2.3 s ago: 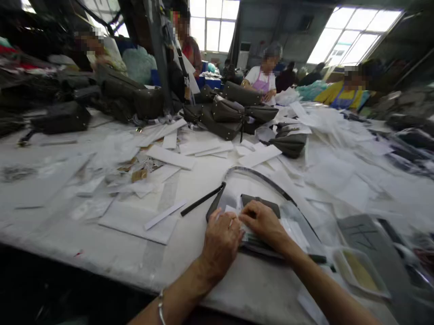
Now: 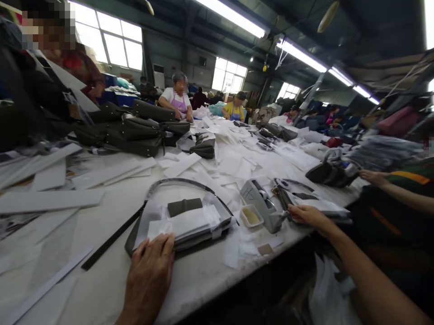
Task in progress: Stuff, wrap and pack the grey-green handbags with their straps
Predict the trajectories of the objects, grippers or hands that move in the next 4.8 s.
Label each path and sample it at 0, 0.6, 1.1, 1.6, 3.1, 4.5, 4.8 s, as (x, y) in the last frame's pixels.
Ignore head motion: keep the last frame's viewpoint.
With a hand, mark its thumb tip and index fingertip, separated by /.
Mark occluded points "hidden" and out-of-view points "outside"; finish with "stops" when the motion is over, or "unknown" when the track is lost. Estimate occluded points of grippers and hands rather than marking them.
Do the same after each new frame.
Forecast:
right hand: (284, 206)/(287, 212) (276, 200)/(278, 205) (289, 222)/(290, 225) unknown

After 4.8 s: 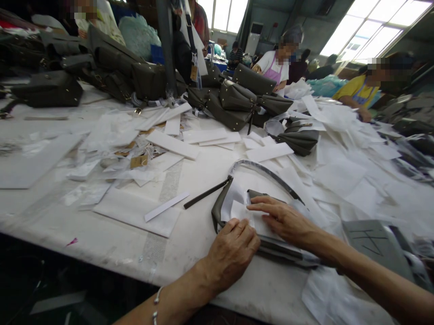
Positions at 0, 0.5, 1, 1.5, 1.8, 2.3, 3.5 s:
grey-green handbag with white wrapping: (264, 226) (266, 223) (269, 224) (268, 230) (267, 226) (267, 229) (257, 244)
piece of clear tape: (245, 209) (245, 208) (247, 207) (247, 208) (246, 211) (244, 206) (230, 240)
left hand: (253, 243)/(257, 235) (253, 242)/(257, 233) (254, 244)/(257, 233) (254, 243)/(257, 233) (252, 241)/(255, 231) (251, 241)/(256, 232) (237, 247)/(231, 241)
right hand: (265, 219)/(246, 209) (267, 203)/(248, 204) (275, 180)/(260, 173) (246, 218)/(249, 181) (241, 201)/(242, 176) (244, 209)/(248, 180) (258, 225)/(256, 205)

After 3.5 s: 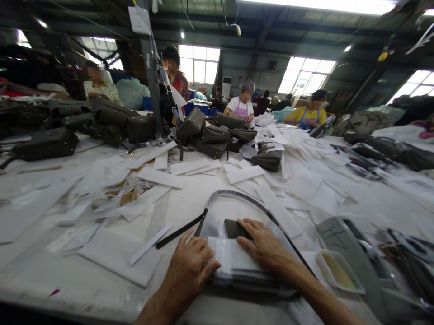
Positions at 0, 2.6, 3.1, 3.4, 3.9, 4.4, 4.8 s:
grey-green handbag with white wrapping: (241, 257) (222, 266) (222, 266) (222, 266) (222, 266) (228, 279) (231, 278)
brown paper hang tag: hidden hidden hidden (140, 186) (164, 216) (181, 221) hidden
left hand: (218, 258)/(215, 256) (144, 189)/(141, 186) (159, 197)/(156, 195) (147, 175)/(146, 179) (184, 187)/(185, 192) (206, 196)/(204, 198) (224, 223)/(224, 224)

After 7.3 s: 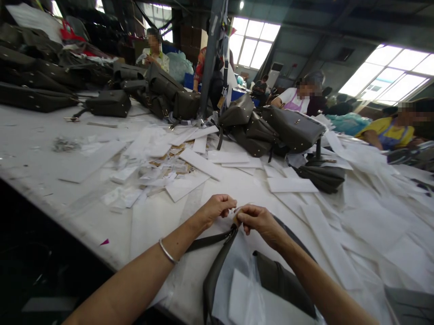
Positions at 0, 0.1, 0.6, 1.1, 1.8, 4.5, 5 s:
grey-green handbag with white wrapping: (261, 291) (261, 291) (262, 292) (262, 291) (244, 261) hidden hidden
brown paper hang tag: hidden hidden (235, 214) (231, 204) (229, 199) hidden hidden
left hand: (238, 202)/(232, 207) (239, 202)/(233, 207) (238, 210)/(237, 210) (227, 198)/(226, 203) (226, 186)/(223, 193) (220, 135)/(218, 131) (227, 139)/(225, 135)

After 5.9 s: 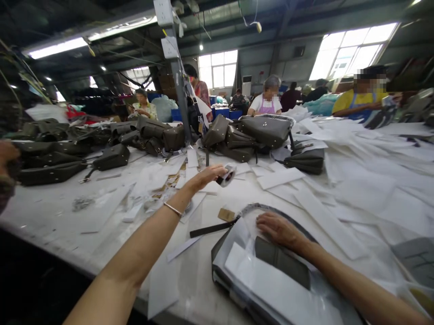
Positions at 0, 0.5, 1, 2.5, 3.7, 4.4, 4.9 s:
grey-green handbag with white wrapping: (275, 275) (271, 277) (271, 279) (284, 292) (274, 277) stops
coiled strap in plastic wrap: (227, 175) (263, 216) (260, 223) (259, 226) (255, 221) stops
left hand: (226, 172)/(228, 176) (254, 195)/(253, 196) (252, 207)/(258, 201) (252, 212)/(253, 212) (251, 211)/(251, 210) (250, 212)/(252, 210) (248, 213)/(252, 212)
right hand: (261, 224)/(257, 223) (289, 215)/(286, 218) (260, 217)/(256, 212) (257, 213)/(255, 211) (324, 234)/(325, 226) outside/(415, 308) (321, 226)/(327, 233)

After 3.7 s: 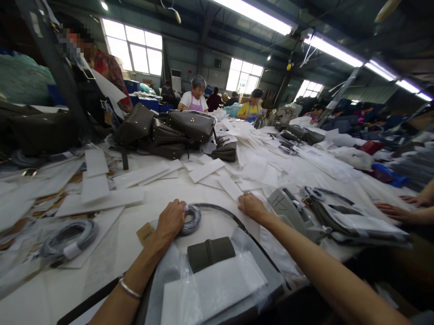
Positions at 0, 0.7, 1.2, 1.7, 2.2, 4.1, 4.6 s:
narrow white paper strip: (92, 312) (92, 312) (92, 312) (92, 312) (92, 312) outside (48, 315)
right hand: (239, 207)/(239, 202) (284, 237)/(278, 231) (237, 203)/(240, 206) (182, 187)/(182, 186) (193, 181)/(192, 180) outside outside/(48, 317)

